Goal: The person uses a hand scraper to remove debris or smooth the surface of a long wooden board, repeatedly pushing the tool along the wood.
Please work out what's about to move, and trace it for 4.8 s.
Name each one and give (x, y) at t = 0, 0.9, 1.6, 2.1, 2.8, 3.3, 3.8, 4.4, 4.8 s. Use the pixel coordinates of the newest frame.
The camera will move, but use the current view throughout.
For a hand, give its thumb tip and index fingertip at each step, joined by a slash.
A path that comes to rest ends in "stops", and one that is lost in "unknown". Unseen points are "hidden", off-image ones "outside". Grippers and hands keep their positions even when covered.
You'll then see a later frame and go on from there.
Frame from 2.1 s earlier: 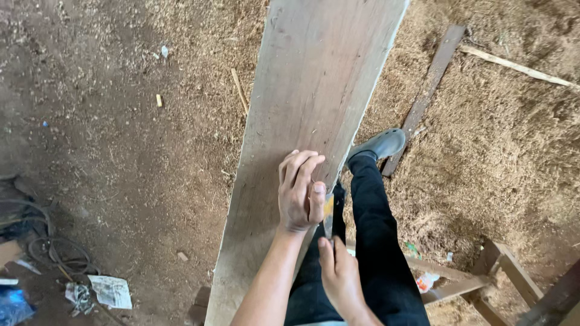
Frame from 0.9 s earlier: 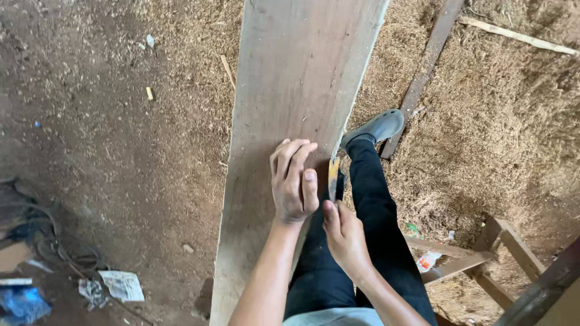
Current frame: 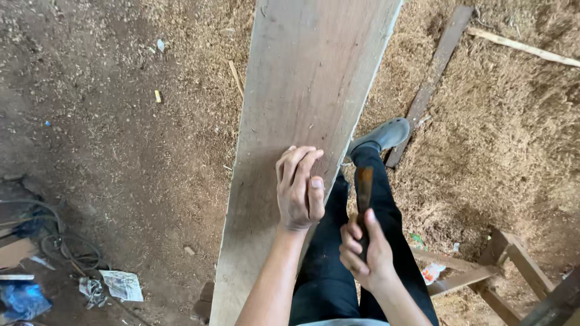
rusty hand scraper with dark handle: (363, 206) (343, 205) (344, 198) (357, 236) (348, 203) (349, 199) (352, 180) (337, 188) (341, 203)
left hand: (317, 174)/(319, 149) (314, 167)/(319, 154) (315, 167)/(320, 154) (315, 163)/(319, 151) (314, 164)/(319, 152) (316, 163)/(321, 150) (315, 159)/(320, 146) (315, 162)/(321, 149) (312, 157)/(320, 144)
right hand: (359, 210)/(348, 234) (343, 217)/(345, 232) (344, 211)/(344, 227) (355, 212)/(348, 235) (350, 213)/(345, 232) (354, 209)/(348, 230) (351, 202)/(348, 225) (336, 208)/(337, 225) (338, 217)/(340, 234)

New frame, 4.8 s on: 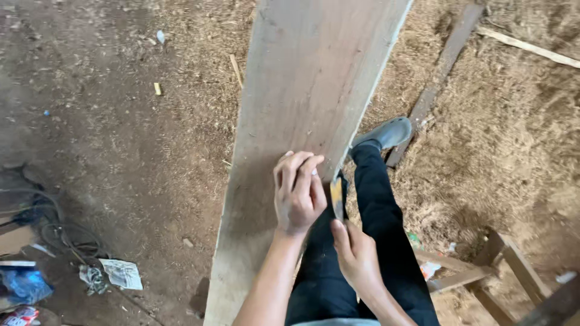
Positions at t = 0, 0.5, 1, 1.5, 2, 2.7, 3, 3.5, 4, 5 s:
rusty hand scraper with dark handle: (338, 209) (341, 206) (343, 204) (346, 198) (349, 194) (338, 196) (337, 205) (344, 176) (347, 207) (344, 193)
left hand: (311, 166)/(319, 153) (310, 168)/(316, 155) (311, 168)/(316, 156) (313, 165)/(318, 151) (314, 164)/(319, 152) (310, 169)/(315, 158) (311, 169)/(314, 158) (311, 178)/(316, 167) stops
right hand: (335, 223)/(336, 240) (341, 222)/(339, 238) (341, 217)/(339, 234) (344, 211)/(336, 229) (347, 208)/(343, 226) (337, 210)/(333, 230) (336, 211)/(335, 230) (344, 205)/(340, 225) (346, 205)/(338, 226) (341, 194)/(335, 214)

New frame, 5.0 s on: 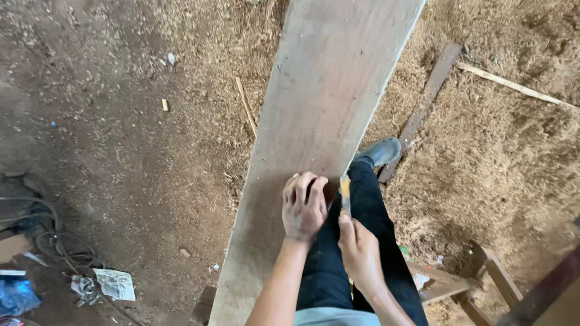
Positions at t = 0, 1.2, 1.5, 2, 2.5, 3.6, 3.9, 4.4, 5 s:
rusty hand scraper with dark handle: (345, 206) (335, 218) (337, 207) (342, 191) (341, 201) (343, 193) (343, 193) (344, 195) (343, 184)
left hand: (317, 188)/(320, 177) (317, 177)/(320, 167) (317, 176)/(318, 166) (316, 177)/(320, 167) (315, 178)/(320, 166) (312, 181)/(318, 169) (313, 178)/(319, 166) (313, 183)/(317, 173) (311, 183)/(315, 172)
right hand: (342, 206)/(337, 225) (330, 221)/(323, 227) (336, 206)/(328, 215) (341, 208)/(331, 220) (340, 217)/(333, 229) (336, 215)/(332, 228) (340, 211)/(335, 225) (337, 213)/(332, 224) (342, 208)/(338, 221)

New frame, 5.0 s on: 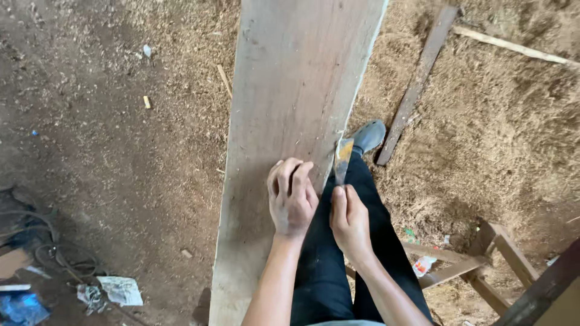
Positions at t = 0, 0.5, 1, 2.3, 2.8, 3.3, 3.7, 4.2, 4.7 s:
rusty hand scraper with dark handle: (341, 172) (338, 186) (338, 177) (338, 197) (338, 188) (337, 182) (342, 186) (335, 183) (345, 189)
left hand: (304, 174)/(308, 162) (307, 168)/(311, 157) (320, 160)/(318, 146) (309, 162)/(314, 142) (310, 161)/(315, 139) (309, 161)/(314, 141) (310, 161)/(316, 139) (310, 160)/(316, 137) (308, 156)/(316, 135)
right hand: (341, 199)/(338, 213) (337, 196)/(333, 212) (336, 194)/(332, 210) (339, 211)/(336, 221) (334, 202)/(330, 213) (337, 205)/(333, 219) (335, 203)/(334, 217) (334, 205)/(330, 217) (340, 208)/(335, 221)

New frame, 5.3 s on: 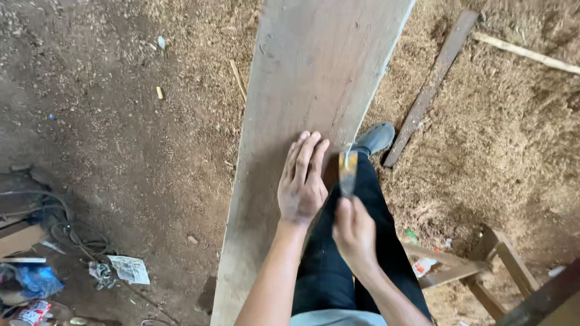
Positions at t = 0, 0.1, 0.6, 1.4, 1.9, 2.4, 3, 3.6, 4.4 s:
rusty hand scraper with dark handle: (347, 185) (345, 187) (342, 192) (375, 203) (369, 194) (377, 210) (343, 197) (344, 192) (340, 190)
left hand: (313, 165)/(322, 141) (313, 163)/(322, 141) (313, 164)/(321, 140) (335, 164)/(333, 152) (327, 164)/(335, 159) (338, 183)/(348, 183) (309, 168)/(315, 154) (308, 163)/(318, 146) (310, 167)/(320, 148)
right hand: (343, 213)/(340, 226) (343, 212)/(341, 225) (339, 203)/(336, 218) (379, 219)/(373, 232) (373, 213)/(369, 226) (382, 219)/(366, 231) (343, 220)/(348, 224) (338, 212)/(339, 218) (334, 211)/(332, 220)

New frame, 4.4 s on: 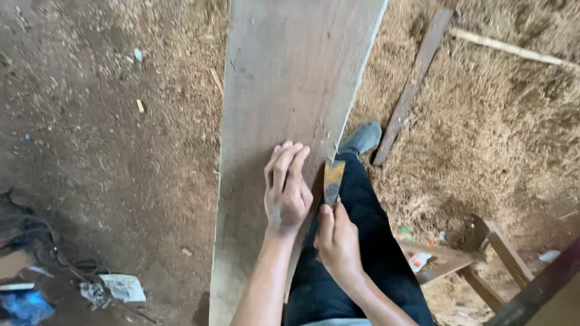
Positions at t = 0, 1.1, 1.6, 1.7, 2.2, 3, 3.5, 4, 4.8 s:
rusty hand scraper with dark handle: (331, 194) (341, 210) (330, 194) (344, 203) (336, 189) (385, 239) (405, 238) (372, 205) (327, 187)
left hand: (298, 172)/(307, 153) (298, 171)/(305, 157) (298, 166)/(304, 149) (297, 165)/(304, 150) (302, 164)/(307, 147) (328, 166)/(333, 161) (336, 167)/(340, 163) (319, 156)/(318, 137) (301, 157)/(306, 141)
right hand: (326, 216)/(324, 225) (348, 219)/(334, 241) (333, 210)/(324, 226) (350, 206)/(337, 227) (341, 206)/(335, 223) (398, 216)/(378, 229) (423, 216)/(400, 229) (369, 217)/(361, 229) (326, 207)/(321, 223)

